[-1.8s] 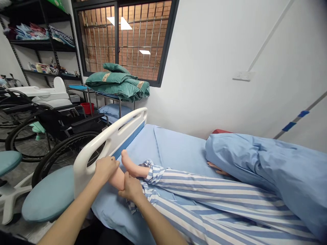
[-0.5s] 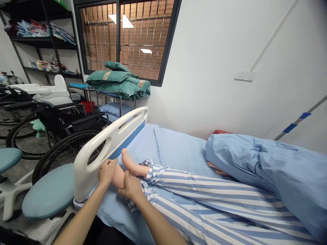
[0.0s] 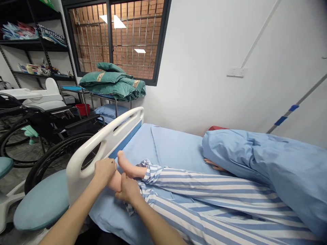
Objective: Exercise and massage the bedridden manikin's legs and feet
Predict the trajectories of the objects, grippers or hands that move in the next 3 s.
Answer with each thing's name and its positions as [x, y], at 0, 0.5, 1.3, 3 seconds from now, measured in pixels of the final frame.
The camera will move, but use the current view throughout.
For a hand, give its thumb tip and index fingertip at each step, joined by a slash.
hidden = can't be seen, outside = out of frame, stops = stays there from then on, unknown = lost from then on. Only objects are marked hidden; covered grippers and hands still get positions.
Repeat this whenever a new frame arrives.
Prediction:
manikin's bare foot: [128, 167] [128, 167] [128, 167] [124, 160]
left hand: [113, 163]/[110, 167] [115, 164]/[115, 166] [111, 167]/[106, 168] [125, 162]/[125, 164]
right hand: [118, 196]/[123, 181] [118, 196]/[122, 181] [116, 194]/[120, 180] [126, 176]/[130, 168]

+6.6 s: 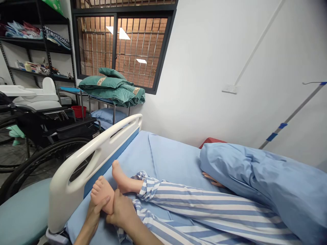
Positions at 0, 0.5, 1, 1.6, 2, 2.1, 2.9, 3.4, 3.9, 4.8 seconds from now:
left hand: [109, 198]/[104, 188] [107, 201]/[106, 193] [106, 193]/[103, 186] [106, 202]/[104, 194] [107, 198]/[105, 189] [108, 196]/[105, 187] [104, 202]/[102, 195] [108, 197]/[106, 189] [107, 202]/[102, 214] [108, 220]/[106, 224]
right hand: [110, 219]/[115, 199] [111, 222]/[115, 199] [111, 222]/[115, 198] [111, 223]/[115, 199] [111, 221]/[115, 199] [110, 220]/[115, 199] [110, 221]/[115, 198] [110, 221]/[115, 197] [107, 216]/[114, 198] [118, 202]/[119, 198]

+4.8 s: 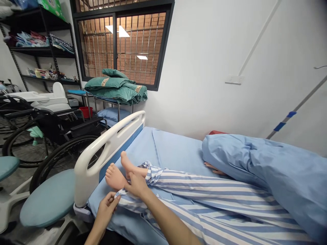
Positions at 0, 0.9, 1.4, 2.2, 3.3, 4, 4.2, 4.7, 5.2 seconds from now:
left hand: [120, 196]/[119, 200] [119, 193]/[116, 197] [117, 191]/[115, 193] [139, 172]/[140, 167] [136, 162]/[136, 162] [135, 170]/[136, 167] [135, 172]/[136, 171] [150, 162]/[148, 168] [148, 162]/[147, 166]
right hand: [127, 184]/[128, 181] [128, 170]/[126, 171] [147, 170]/[145, 169] [138, 163]/[138, 163] [139, 153]/[138, 150] [152, 165]/[149, 163] [153, 168]/[151, 166] [154, 167]/[152, 166] [154, 165]/[153, 168]

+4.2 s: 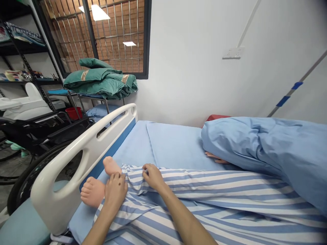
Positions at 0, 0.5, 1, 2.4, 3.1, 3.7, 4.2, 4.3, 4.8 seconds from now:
left hand: [123, 181]/[125, 178] [139, 167]/[138, 174] [140, 165]/[140, 170] [143, 165]/[144, 169] [154, 161]/[155, 168] [167, 156]/[168, 163] [172, 159]/[172, 167] [177, 157]/[177, 166] [183, 160]/[184, 168]
right hand: [145, 172]/[143, 170] [146, 171]/[144, 170] [146, 168]/[146, 171] [145, 163]/[146, 168] [157, 156]/[159, 164] [170, 156]/[170, 163] [179, 158]/[181, 167] [181, 157]/[181, 165] [189, 157]/[192, 166]

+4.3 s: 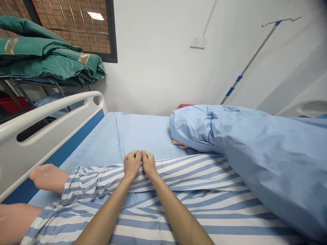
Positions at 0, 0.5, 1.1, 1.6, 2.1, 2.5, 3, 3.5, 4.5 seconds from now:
left hand: [138, 151]/[138, 160] [144, 153]/[145, 161] [156, 151]/[157, 161] [168, 146]/[169, 155] [172, 150]/[172, 159] [187, 148]/[186, 156] [195, 143]/[197, 150] [196, 149]/[197, 155] [95, 168]/[97, 172]
right hand: [142, 150]/[142, 159] [150, 149]/[152, 158] [159, 146]/[160, 154] [172, 144]/[172, 152] [181, 146]/[184, 155] [190, 142]/[191, 150] [201, 141]/[199, 148] [207, 142]/[204, 148] [192, 146]/[193, 150]

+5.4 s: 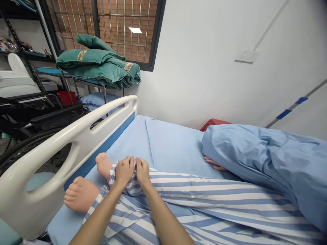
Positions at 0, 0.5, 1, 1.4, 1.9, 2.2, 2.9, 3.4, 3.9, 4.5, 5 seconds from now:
left hand: [132, 157]/[133, 164] [137, 160]/[140, 165] [145, 156]/[147, 164] [147, 160]/[148, 167] [155, 157]/[156, 165] [157, 160]/[159, 168] [167, 160]/[169, 168] [174, 159]/[174, 167] [182, 163]/[183, 172] [195, 164]/[196, 173] [196, 167]/[196, 176]
right hand: [137, 157]/[137, 167] [141, 156]/[141, 164] [148, 157]/[147, 165] [150, 156]/[149, 163] [160, 156]/[158, 165] [161, 156]/[161, 165] [172, 157]/[173, 164] [183, 160]/[181, 169] [187, 160]/[187, 167] [200, 161]/[199, 170] [207, 165]/[206, 174]

